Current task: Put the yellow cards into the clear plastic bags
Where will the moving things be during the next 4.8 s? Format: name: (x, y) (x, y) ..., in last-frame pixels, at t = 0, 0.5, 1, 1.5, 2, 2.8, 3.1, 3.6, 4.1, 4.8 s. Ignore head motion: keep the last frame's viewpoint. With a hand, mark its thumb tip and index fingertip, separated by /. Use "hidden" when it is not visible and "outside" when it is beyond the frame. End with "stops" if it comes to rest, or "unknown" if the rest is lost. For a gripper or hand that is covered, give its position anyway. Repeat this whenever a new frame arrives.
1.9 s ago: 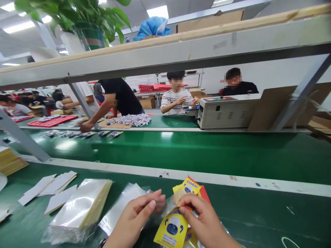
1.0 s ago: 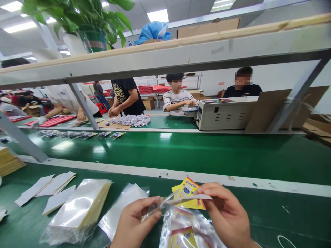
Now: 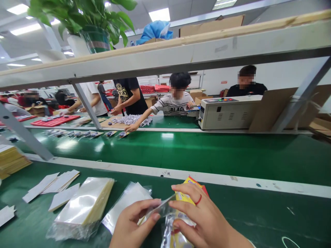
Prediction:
yellow ColaCao card: (155, 211) (152, 214) (174, 219) (180, 236) (180, 236) (180, 236) hidden hidden hidden hidden
clear plastic bag: (155, 212) (154, 215) (175, 214) (180, 228) (180, 228) (180, 228) hidden hidden hidden hidden
yellow ColaCao card: (189, 186) (189, 186) (189, 186) (191, 189) (194, 184) (168, 204) (169, 217) (171, 233) (173, 229) (173, 229)
clear plastic bag: hidden hidden hidden (131, 209) (131, 205) (157, 207) (162, 213) (173, 226) stops
yellow ColaCao card: hidden hidden hidden hidden hidden hidden hidden (185, 192) (188, 191) (175, 196)
clear plastic bag: hidden hidden hidden hidden hidden hidden hidden (134, 210) (130, 205) (154, 207)
left hand: (158, 215)/(160, 205) (159, 215)/(162, 205) (140, 197)/(142, 185) (128, 190)/(126, 196) (126, 192)/(128, 192) (149, 217)/(150, 210) (155, 221)/(157, 214) (128, 193)/(125, 190) (124, 191)/(128, 188) (150, 213)/(152, 208)
right hand: (176, 222)/(170, 207) (178, 218)/(168, 208) (184, 203)/(184, 200) (192, 191)/(196, 183) (201, 179)/(200, 181) (189, 203)/(176, 205) (161, 246)/(157, 221) (181, 216)/(174, 210) (194, 189)/(195, 187) (197, 197)/(198, 192)

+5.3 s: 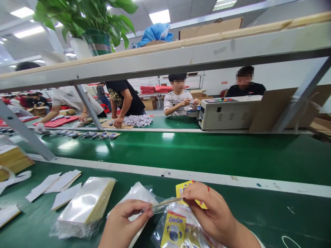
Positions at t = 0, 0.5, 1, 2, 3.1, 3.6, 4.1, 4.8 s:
yellow ColaCao card: (165, 204) (173, 221) (181, 238) (181, 238) (181, 238) (181, 238) hidden hidden
clear plastic bag: (158, 207) (162, 212) (181, 230) (181, 230) (181, 230) (181, 230) hidden hidden
yellow ColaCao card: hidden (188, 189) (187, 191) (189, 176) (174, 196) (167, 206) (172, 214) (179, 226)
clear plastic bag: hidden hidden (135, 210) (133, 203) (149, 211) (157, 212) (157, 231) (180, 224)
left hand: (151, 212)/(152, 211) (156, 218)/(158, 219) (132, 194)/(131, 189) (128, 191)/(128, 190) (154, 218)/(151, 206) unknown
right hand: (190, 201)/(181, 200) (169, 228)/(166, 223) (189, 197)/(191, 184) (199, 178)/(200, 177) (194, 197)/(196, 191) (194, 202)/(184, 199) (168, 226)/(164, 223) (196, 193)/(196, 185)

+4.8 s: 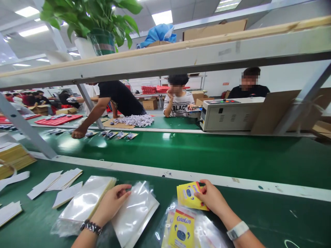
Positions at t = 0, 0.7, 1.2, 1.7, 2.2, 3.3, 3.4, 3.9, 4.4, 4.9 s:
yellow ColaCao card: (191, 194) (197, 191) (194, 181) (168, 201) (161, 215) (181, 242) (181, 242) (181, 242) (181, 242) hidden
clear plastic bag: (136, 209) (136, 203) (158, 203) (158, 204) (161, 217) (181, 235) (181, 235) (181, 235) (181, 235) hidden
yellow ColaCao card: hidden hidden hidden hidden (195, 188) (201, 194) (201, 194) (200, 191) (179, 197) (156, 209)
clear plastic bag: hidden hidden hidden hidden hidden (136, 199) (137, 198) (162, 204) (160, 202) (158, 211)
left hand: (131, 191)/(131, 191) (131, 190)/(136, 186) (151, 206)/(149, 196) (154, 210)/(151, 198) (147, 213)/(151, 197) (130, 186)/(134, 184) (132, 187)/(136, 185) (158, 206)/(160, 206) (158, 211)/(160, 205) (159, 215)/(162, 208)
right hand: (197, 194)/(197, 186) (206, 192)/(208, 197) (205, 185)/(208, 179) (196, 198)/(186, 197) (177, 214)/(172, 215) (206, 201)/(210, 199) (207, 198)/(208, 196) (214, 187)/(211, 182) (201, 197)/(203, 191) (166, 231)/(163, 207)

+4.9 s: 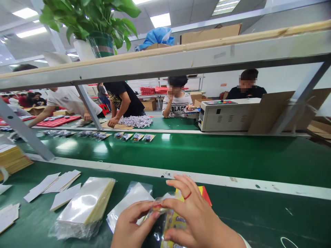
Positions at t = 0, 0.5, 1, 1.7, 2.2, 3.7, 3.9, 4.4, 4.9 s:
yellow ColaCao card: (155, 209) (170, 214) (175, 240) (175, 240) (175, 240) hidden hidden hidden hidden
clear plastic bag: (157, 210) (171, 208) (175, 232) (175, 232) (175, 232) hidden hidden hidden hidden
yellow ColaCao card: hidden hidden (195, 193) (198, 177) (171, 196) (176, 231) stops
clear plastic bag: hidden hidden (134, 207) (131, 204) (154, 205) (177, 225) stops
yellow ColaCao card: hidden hidden hidden hidden hidden (190, 195) (190, 195) (195, 192) (196, 197)
clear plastic bag: hidden hidden hidden hidden hidden (134, 209) (132, 206) (138, 202) (143, 202)
left hand: (158, 214)/(161, 207) (144, 199)/(146, 190) (130, 190)/(130, 195) (127, 191)/(132, 189) (148, 209)/(150, 208) (125, 191)/(124, 192) (125, 187)/(124, 189) (136, 193)/(136, 190) (137, 192)/(138, 189)
right hand: (165, 230)/(162, 207) (182, 210)/(177, 205) (198, 196)/(202, 190) (207, 182)/(208, 184) (195, 193)/(192, 193) (197, 194)/(198, 191) (196, 195)/(197, 188) (202, 190)/(200, 185) (202, 191)/(201, 190)

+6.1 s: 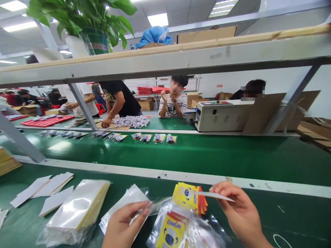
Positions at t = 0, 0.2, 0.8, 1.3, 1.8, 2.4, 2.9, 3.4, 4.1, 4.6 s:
yellow ColaCao card: (215, 196) (190, 207) (162, 226) (172, 240) (179, 247) stops
clear plastic bag: (153, 207) (160, 210) (162, 226) (173, 231) (179, 237) (179, 237) (179, 237) (179, 237) hidden hidden
yellow ColaCao card: hidden hidden (188, 193) (188, 193) (190, 192) (198, 200) (195, 196) (171, 205) (162, 216) (166, 217)
clear plastic bag: hidden hidden hidden hidden (128, 214) (126, 212) (125, 206) (144, 213) (148, 217) (147, 218)
left hand: (150, 210)/(150, 207) (153, 217)/(156, 211) (159, 227)/(162, 217) (144, 209)/(149, 201) (126, 196)/(123, 203) (124, 195)/(128, 195) (118, 197)/(123, 189) (143, 219)/(145, 207) (144, 224)/(148, 211) (140, 227)/(144, 213)
right hand: (217, 195)/(218, 196) (206, 208)/(207, 209) (170, 241)/(163, 224) (181, 231)/(182, 224) (194, 199)/(196, 188) (202, 198)/(202, 193) (201, 189)/(202, 189) (191, 205)/(193, 201) (184, 213)/(175, 217) (190, 212)/(183, 218)

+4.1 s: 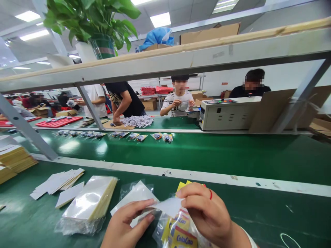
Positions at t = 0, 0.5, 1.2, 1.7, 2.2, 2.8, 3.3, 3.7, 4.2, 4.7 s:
yellow ColaCao card: (168, 207) (171, 208) (152, 213) hidden hidden hidden hidden hidden hidden hidden
clear plastic bag: (154, 209) (154, 210) (156, 213) (184, 227) (184, 227) (184, 227) hidden hidden hidden hidden
yellow ColaCao card: hidden hidden hidden (193, 193) (204, 189) (178, 194) (165, 219) (187, 233) stops
clear plastic bag: hidden hidden hidden (137, 210) (133, 195) (156, 202) (162, 217) (187, 226) stops
yellow ColaCao card: hidden hidden hidden hidden hidden hidden hidden (191, 194) (192, 194) (196, 183)
clear plastic bag: hidden hidden hidden hidden hidden hidden hidden (137, 211) (134, 209) (140, 196)
left hand: (151, 215)/(154, 204) (148, 218)/(151, 206) (152, 218)/(156, 209) (128, 194)/(121, 194) (127, 187)/(132, 182) (159, 205)/(158, 202) (154, 214)/(159, 202) (134, 196)/(133, 190) (130, 192)/(129, 193) (140, 196)/(142, 198)
right hand: (189, 205)/(180, 208) (194, 205)/(187, 209) (161, 247)/(159, 214) (192, 198)/(195, 189) (206, 188)/(207, 183) (197, 192)/(199, 188) (170, 225)/(168, 214) (195, 198)/(200, 186) (197, 196)/(198, 187) (203, 179)/(206, 181)

